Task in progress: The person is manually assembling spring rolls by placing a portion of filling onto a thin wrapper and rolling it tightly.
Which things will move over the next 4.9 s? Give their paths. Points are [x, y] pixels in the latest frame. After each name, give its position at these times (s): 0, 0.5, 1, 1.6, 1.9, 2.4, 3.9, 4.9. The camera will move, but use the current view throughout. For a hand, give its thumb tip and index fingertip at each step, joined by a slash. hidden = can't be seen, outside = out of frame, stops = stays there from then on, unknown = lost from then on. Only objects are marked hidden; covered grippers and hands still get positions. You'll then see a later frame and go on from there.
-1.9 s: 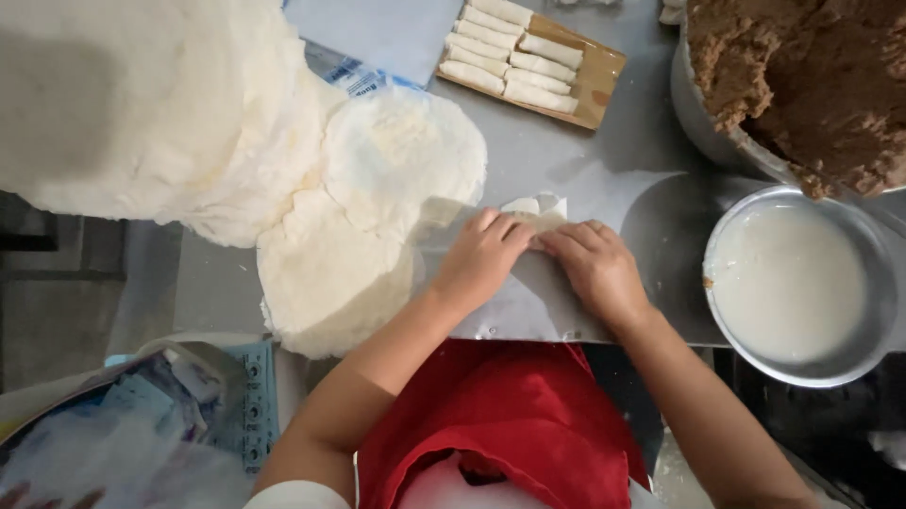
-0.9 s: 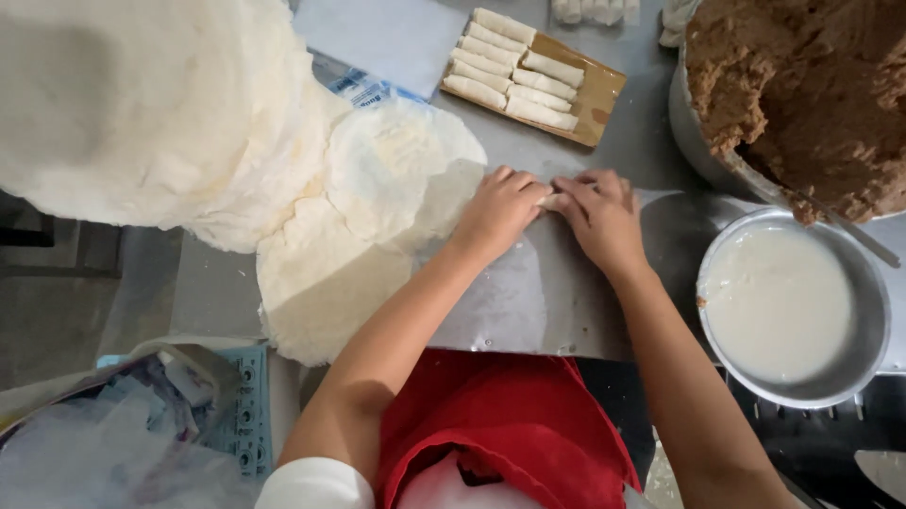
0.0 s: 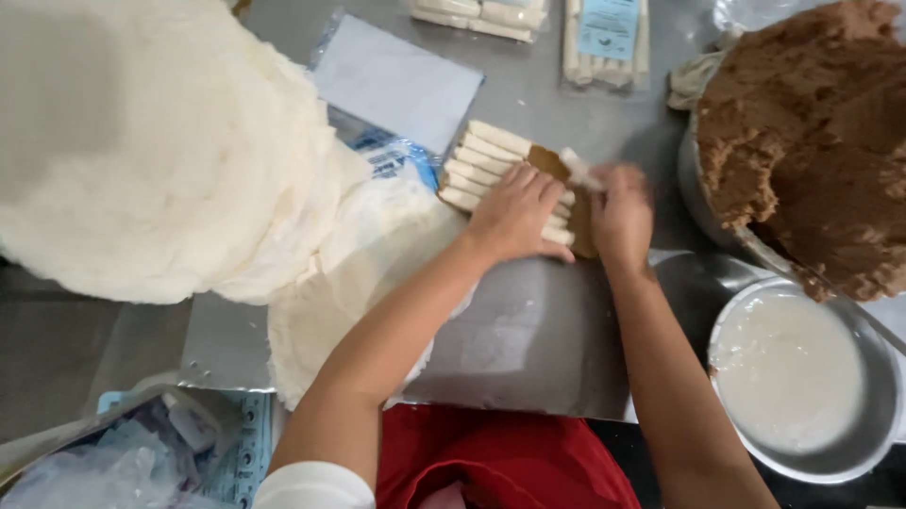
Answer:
spring roll: [580, 170] [556, 171] stops
cardboard tray of spring rolls: [521, 189] [518, 192] [538, 160] stops
thin spring roll wrapper: [392, 233] [387, 254] [491, 278] [543, 321] [551, 327] [561, 324] [576, 321] [562, 331]
left hand: [567, 265]/[560, 188] [501, 264]/[479, 225] [490, 309]/[489, 296] [488, 344]/[469, 308] [489, 320]/[478, 313] [501, 332]/[499, 329] [538, 354]/[533, 354] [519, 349]/[517, 319]
right hand: [593, 190]/[598, 172] [536, 252]/[557, 173] [550, 286]/[543, 274] [521, 377]/[523, 349] [520, 365]/[524, 342] [517, 329]/[516, 329] [543, 352]/[556, 332] [550, 347]/[553, 324]

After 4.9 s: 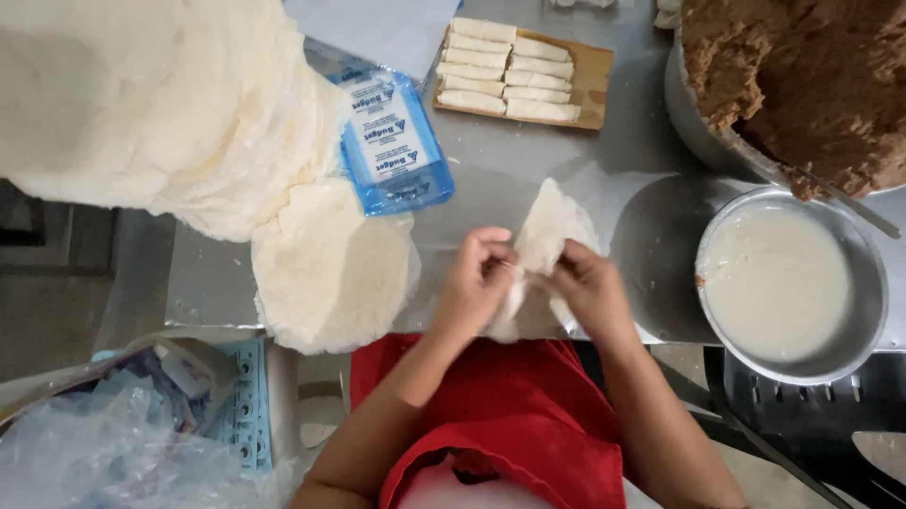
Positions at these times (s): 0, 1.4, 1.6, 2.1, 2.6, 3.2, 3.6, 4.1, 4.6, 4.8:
thin spring roll wrapper: [549, 247] [546, 294] [557, 281] [549, 265] [556, 273] [574, 249] [554, 259] [559, 266] [636, 245] [609, 303]
thin spring roll wrapper: hidden hidden hidden hidden hidden [527, 295] [510, 296] [498, 260] [362, 251] [333, 263]
left hand: [507, 267]/[503, 237] [517, 283]/[526, 266] [518, 288]/[509, 253] [530, 263]/[522, 264] [519, 237]/[503, 255] [514, 234]/[511, 232] [535, 250]/[534, 234] [519, 251]/[503, 238] [341, 219]/[325, 221] [495, 284]/[412, 197]
right hand: [539, 268]/[541, 246] [574, 277]/[579, 272] [567, 273]/[566, 255] [570, 287]/[571, 269] [592, 245]/[597, 224] [621, 207]/[611, 212] [572, 289]/[563, 205] [593, 220]/[595, 220] [686, 209]/[687, 211] [611, 270]/[608, 280]

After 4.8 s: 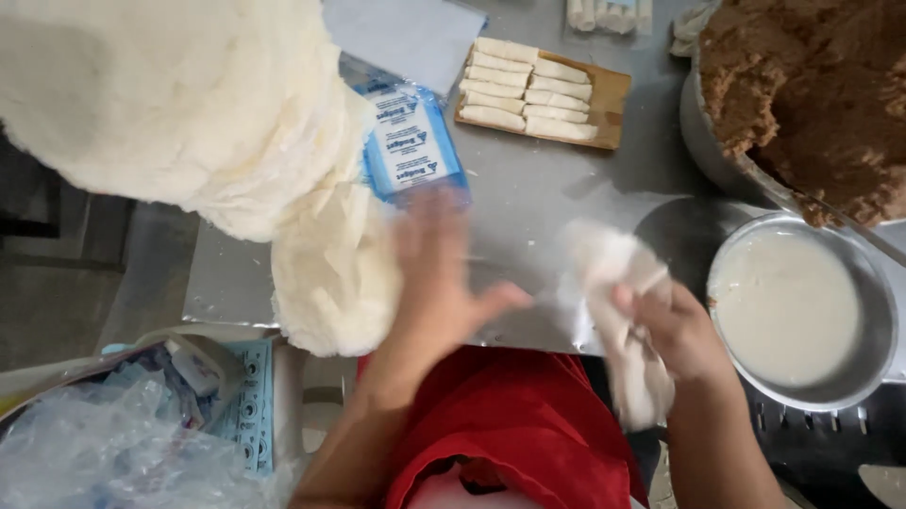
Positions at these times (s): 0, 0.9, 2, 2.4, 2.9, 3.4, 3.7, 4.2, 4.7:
thin spring roll wrapper: [623, 314] [548, 239] [539, 276] stops
metal filling knife: [869, 238] [869, 238] [869, 238] [845, 200] [824, 165] [821, 163] [847, 147] [650, 265] [565, 310]
left hand: [511, 291]/[434, 204] [548, 297]/[553, 301] [516, 332]/[530, 317] [520, 338]/[532, 329] [530, 332]/[529, 317] [524, 322]/[532, 318] [519, 323]/[529, 317] [500, 310]/[503, 323] [513, 321]/[517, 327]
right hand: [624, 283]/[621, 292] [753, 274]/[768, 267] [771, 267]/[768, 238] [872, 175]/[865, 238] [864, 202]/[855, 180] [888, 177]/[864, 205] [891, 189]/[875, 161] [726, 304]/[712, 277] [627, 342]/[624, 340]

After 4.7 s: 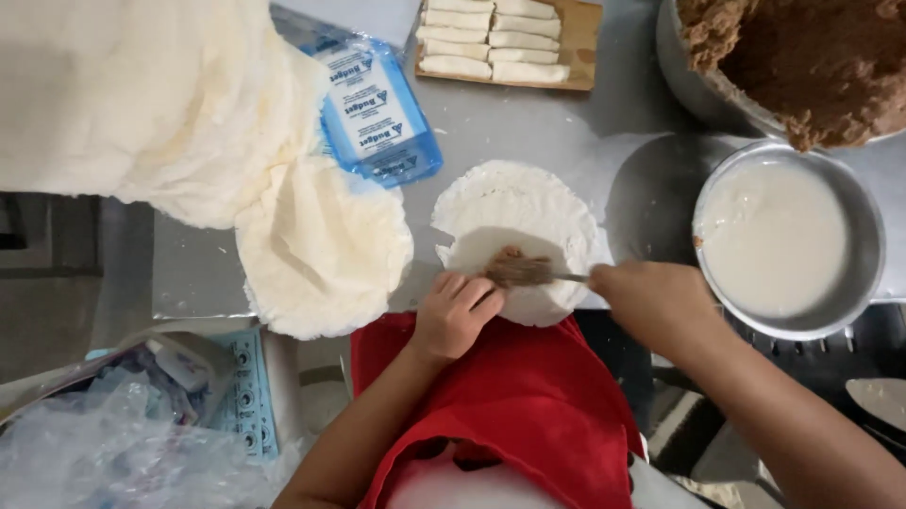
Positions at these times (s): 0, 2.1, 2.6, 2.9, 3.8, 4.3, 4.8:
thin spring roll wrapper: [515, 240] [517, 215] [518, 222] [515, 224] [524, 218] stops
metal filling knife: [549, 274] [788, 114] [836, 157] stops
left hand: [497, 291]/[502, 297] [539, 240]/[531, 214] [506, 272]/[503, 263] [507, 261]/[516, 254] [517, 270]/[522, 265] [529, 256]/[541, 245] [524, 251]/[563, 240]
right hand: [614, 301]/[611, 299] [794, 101]/[811, 102] [506, 295]/[516, 253] [518, 263]/[519, 250] [550, 270]/[532, 266] [555, 264]/[572, 251] [560, 268]/[543, 259]

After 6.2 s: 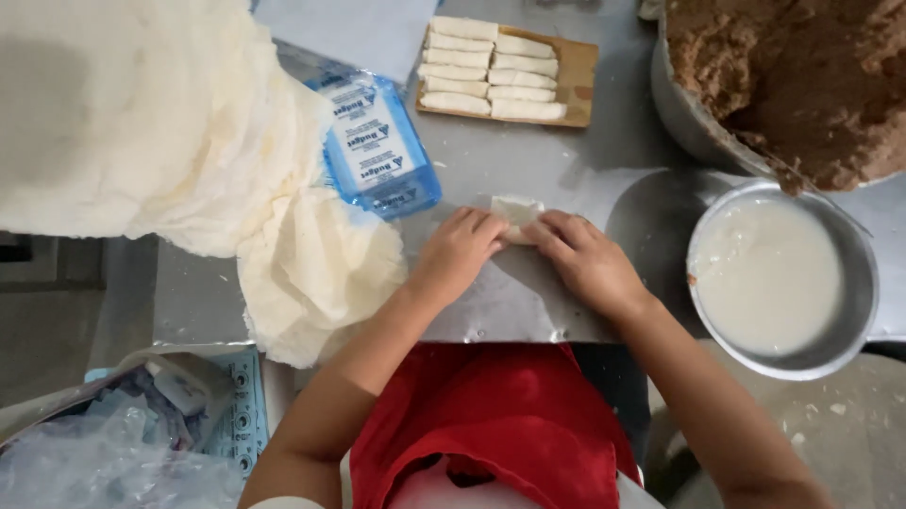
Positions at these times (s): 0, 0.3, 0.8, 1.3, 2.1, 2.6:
cardboard tray of spring rolls: [505, 73] [505, 73] [505, 73] [505, 73] [500, 113] [496, 114]
thin spring roll wrapper: [517, 223] [523, 215] [520, 197] [563, 162] [557, 95] [539, 84]
left hand: [504, 246]/[504, 236] [513, 225]/[508, 221] [506, 207]/[513, 190] [548, 204]/[545, 163] [550, 179]/[537, 99] [531, 181]/[525, 75]
right hand: [543, 250]/[532, 235] [538, 233]/[538, 213] [535, 205]/[534, 191] [561, 168]/[558, 161] [571, 116]/[578, 94] [596, 91]/[585, 73]

